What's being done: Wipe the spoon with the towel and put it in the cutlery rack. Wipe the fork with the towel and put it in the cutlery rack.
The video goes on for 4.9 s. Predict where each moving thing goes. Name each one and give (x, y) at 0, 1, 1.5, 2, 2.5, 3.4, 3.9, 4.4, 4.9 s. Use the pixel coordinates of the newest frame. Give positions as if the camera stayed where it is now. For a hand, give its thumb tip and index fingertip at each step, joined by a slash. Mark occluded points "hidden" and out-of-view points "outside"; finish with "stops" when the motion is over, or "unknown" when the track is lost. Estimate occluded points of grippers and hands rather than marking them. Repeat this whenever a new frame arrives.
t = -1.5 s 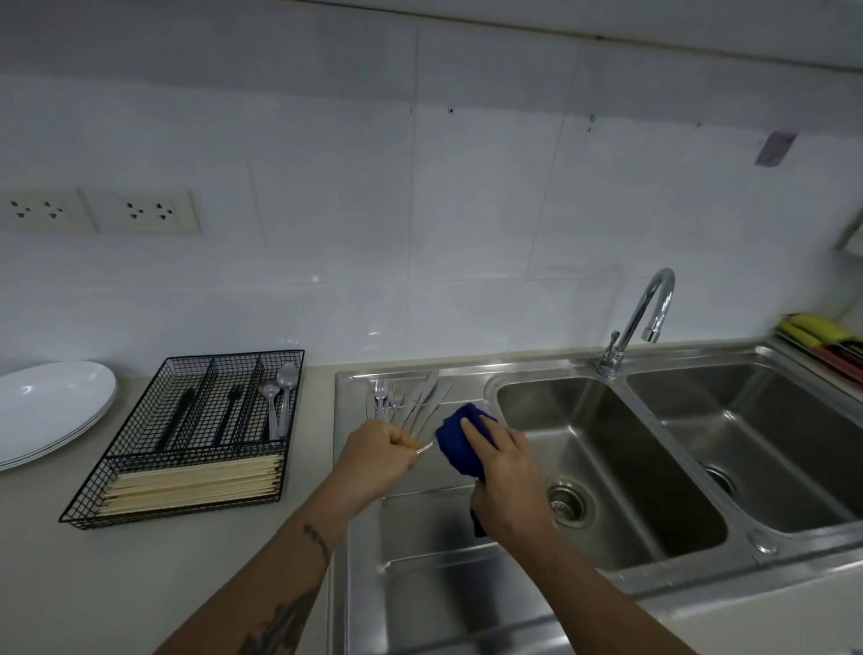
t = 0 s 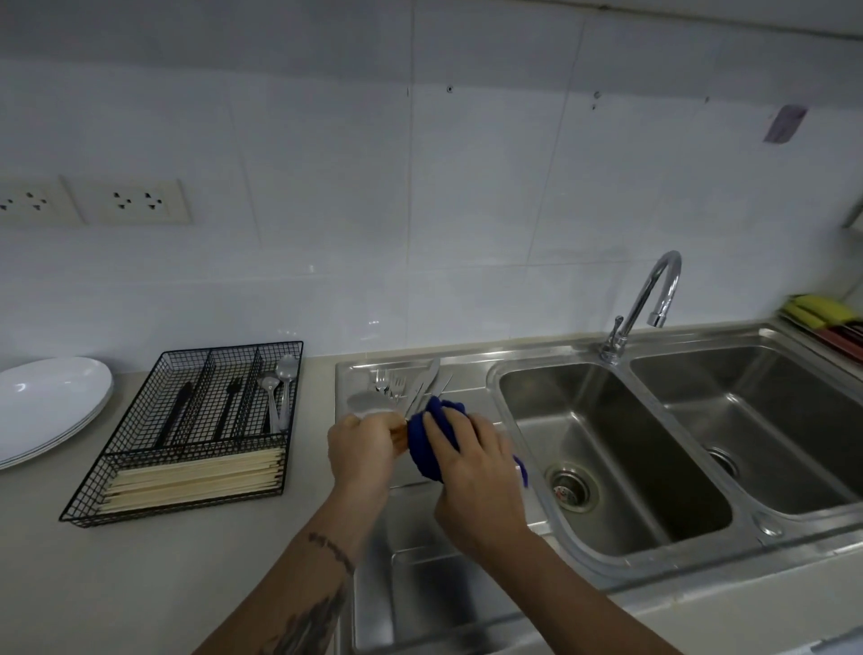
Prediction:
blue towel: (434, 440) (425, 439) (437, 457) (422, 437) (426, 437) (432, 432) (432, 433) (434, 440) (443, 425)
metal spoon: (398, 428) (393, 424) (371, 450) (293, 408) (270, 394) stops
metal fork: hidden hidden (381, 403) (381, 403) (381, 403) (381, 403) (381, 403) (373, 408) (407, 433)
left hand: (398, 421)/(395, 416) (396, 420)/(396, 418) (370, 444)/(371, 445) (292, 393)/(299, 403) (279, 395)/(284, 396) (375, 394)/(381, 399) (378, 393)/(378, 390) (369, 403)/(374, 413) (403, 441)/(411, 439)
right hand: (441, 504)/(432, 423) (437, 499)/(430, 420) (458, 517)/(438, 441) (448, 474)/(425, 424) (444, 463)/(429, 419) (440, 461)/(433, 425) (435, 460)/(432, 426) (447, 465)/(432, 437) (452, 480)/(442, 421)

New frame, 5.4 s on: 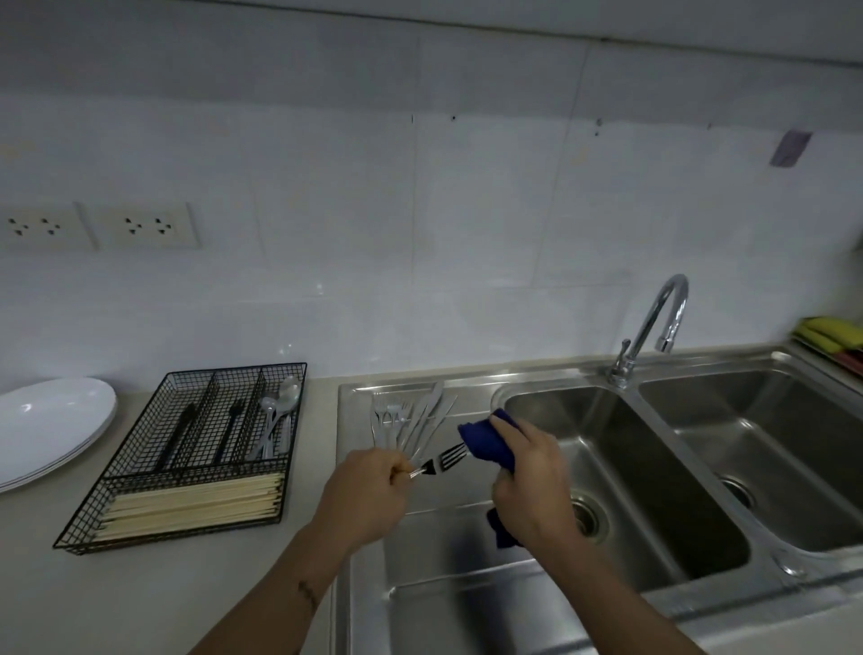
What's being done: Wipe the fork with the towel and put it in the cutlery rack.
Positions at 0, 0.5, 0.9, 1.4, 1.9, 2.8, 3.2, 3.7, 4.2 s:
blue towel: (489, 446) (471, 450) (517, 445) (469, 448) (430, 427) (393, 447) (399, 469) (400, 469) (413, 472)
metal fork: (415, 473) (436, 464) (457, 470) (429, 452) (382, 429) (362, 441) (314, 456) (218, 413) (228, 430)
left hand: (404, 472)/(417, 480) (440, 465)/(447, 484) (462, 454)/(469, 457) (428, 447)/(428, 435) (379, 429)/(384, 430) (350, 441)/(362, 441) (298, 431)/(310, 439) (211, 408)/(225, 416) (243, 424)/(248, 412)
right hand: (507, 474)/(495, 422) (491, 492)/(468, 435) (530, 459)/(506, 433) (485, 506)/(469, 435) (439, 465)/(433, 409) (400, 502)/(392, 430) (409, 524)/(401, 454) (419, 512)/(405, 460) (426, 501)/(417, 451)

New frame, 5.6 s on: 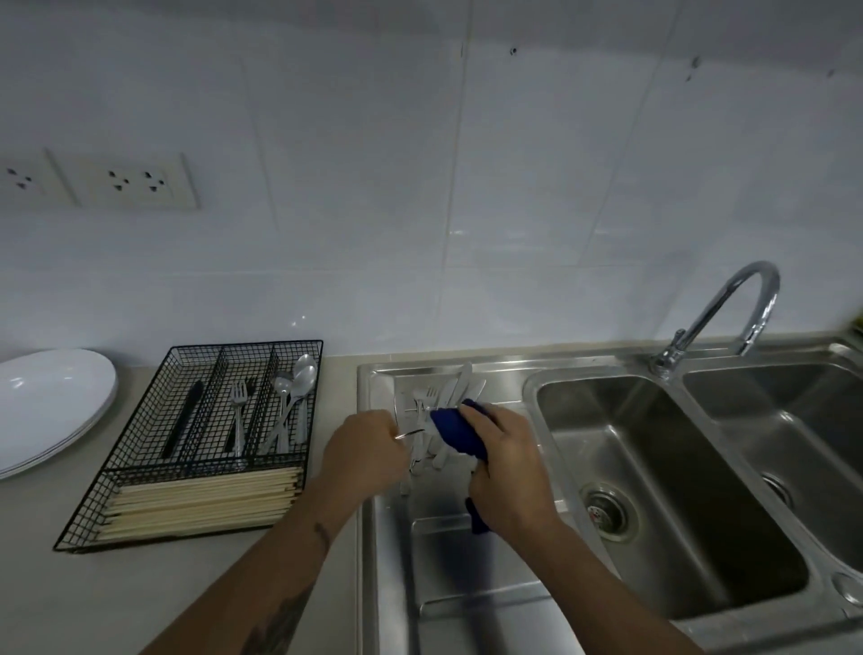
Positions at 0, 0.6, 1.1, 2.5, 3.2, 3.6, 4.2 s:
blue towel: (460, 434) (494, 464) (460, 468) (473, 475) (449, 467) (435, 473) (448, 486)
metal fork: (405, 435) (386, 463) (402, 474) (406, 456) (389, 439) (343, 434) (237, 406)
left hand: (396, 443)/(400, 441) (376, 456)/(386, 473) (392, 479)/(398, 499) (407, 457)/(413, 452) (380, 433)/(384, 441) (330, 423)/(336, 428) (239, 407)/(244, 390)
right hand: (479, 472)/(465, 411) (506, 493)/(497, 436) (467, 528)/(458, 457) (472, 528)/(471, 458) (454, 530)/(449, 454) (439, 534)/(434, 466) (465, 528)/(451, 469)

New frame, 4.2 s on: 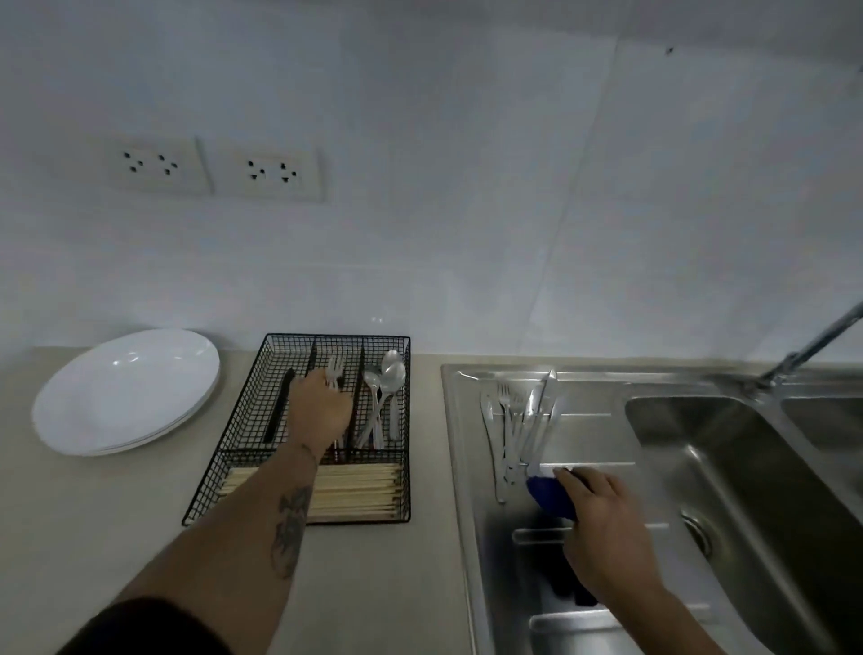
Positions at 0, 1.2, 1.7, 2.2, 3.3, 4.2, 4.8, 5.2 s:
blue towel: (554, 500) (642, 530) (636, 498) (561, 440) (559, 449) (573, 482) (629, 480) (572, 495)
metal fork: (508, 429) (508, 429) (501, 430) (520, 441) (494, 451) (496, 445) (523, 442) (486, 447)
left hand: (339, 400)/(340, 382) (516, 438)/(514, 439) (511, 417)/(504, 441) (521, 440)/(525, 447) (503, 454)/(503, 471) (500, 454)/(496, 442) (536, 441)/(532, 445) (488, 442)/(490, 454)
right hand: (575, 546)/(557, 482) (682, 553)/(634, 497) (672, 527)/(627, 473) (575, 520)/(562, 440) (571, 512)/(557, 439) (580, 548)/(570, 469) (653, 516)/(639, 446) (574, 563)/(571, 481)

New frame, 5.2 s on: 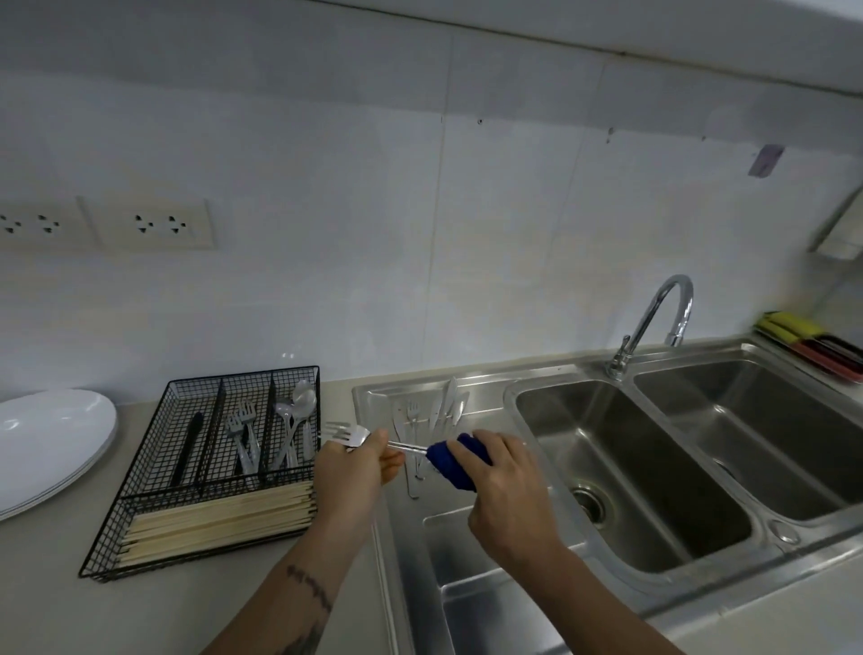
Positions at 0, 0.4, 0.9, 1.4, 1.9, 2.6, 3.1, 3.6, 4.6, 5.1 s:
blue towel: (456, 462) (428, 475) (454, 466) (478, 464) (527, 457) (524, 426) (482, 426) (455, 439) (469, 436) (439, 463)
metal fork: (390, 443) (351, 451) (251, 440) (260, 433) stops
metal fork: (415, 439) (415, 439) (415, 439) (415, 439) (415, 439) (430, 430) (430, 455) (413, 461) (403, 470) (398, 457)
left hand: (383, 431)/(386, 442) (338, 440)/(342, 446) (238, 410)/(249, 413) (304, 424)/(310, 411) (421, 432)/(422, 433) (434, 422)/(446, 428) (446, 448)/(449, 452) (408, 463)/(418, 474) (403, 456)/(407, 457) (395, 453)/(401, 453)
right hand: (464, 519)/(452, 450) (440, 540)/(427, 470) (476, 507)/(456, 457) (502, 500)/(480, 453) (553, 481)/(524, 441) (551, 447)/(518, 413) (500, 467)/(481, 420) (469, 494)/(453, 433) (489, 455)/(471, 408) (447, 529)/(439, 459)

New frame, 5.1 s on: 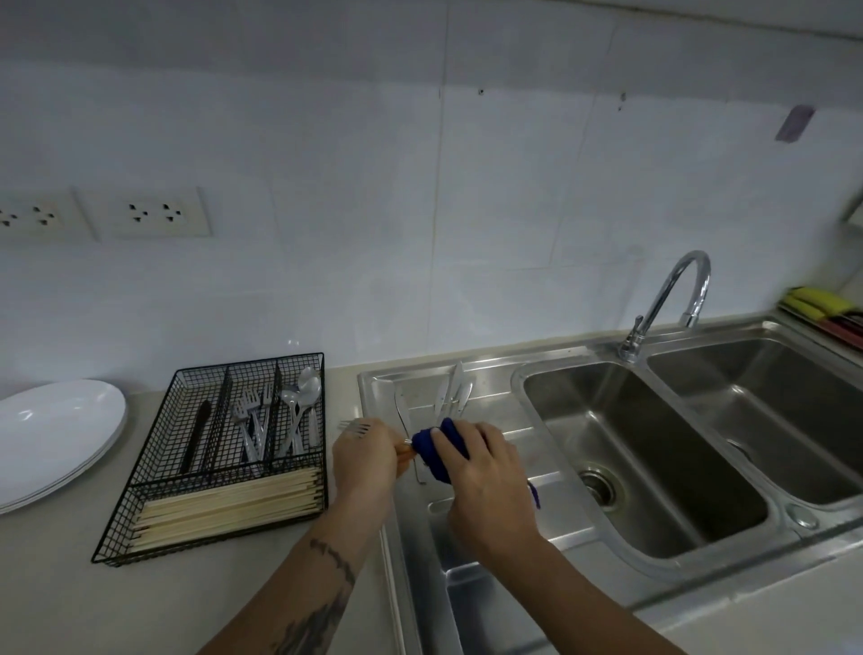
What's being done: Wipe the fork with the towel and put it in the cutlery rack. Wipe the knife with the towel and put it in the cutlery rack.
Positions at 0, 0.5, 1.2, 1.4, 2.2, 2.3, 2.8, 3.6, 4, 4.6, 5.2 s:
blue towel: (440, 450) (468, 422) (421, 465) (420, 463) (449, 453) (454, 450) (501, 458) (507, 436) (462, 415) (483, 441) (409, 442)
metal fork: (401, 443) (417, 422) (354, 438) (330, 446) (256, 417) (268, 420) stops
metal table knife: (407, 432) (407, 432) (407, 432) (407, 432) (407, 432) (407, 432) (407, 432) (390, 449) (431, 429) (376, 453) (372, 451)
left hand: (395, 441)/(401, 440) (412, 423)/(417, 427) (344, 430)/(357, 438) (306, 430)/(318, 441) (270, 421)/(277, 418) (307, 409)/(316, 402) (415, 438)/(404, 432) (418, 450)/(395, 443) (429, 437)/(433, 431) (362, 449)/(372, 456) (362, 452)/(371, 469)
right hand: (448, 515)/(439, 446) (490, 446)/(473, 399) (437, 509)/(414, 448) (443, 500)/(418, 450) (468, 473)/(446, 436) (472, 471)/(451, 436) (527, 473)/(496, 443) (527, 453)/(498, 424) (482, 465)/(462, 409) (499, 459)/(482, 421) (431, 495)/(405, 435)

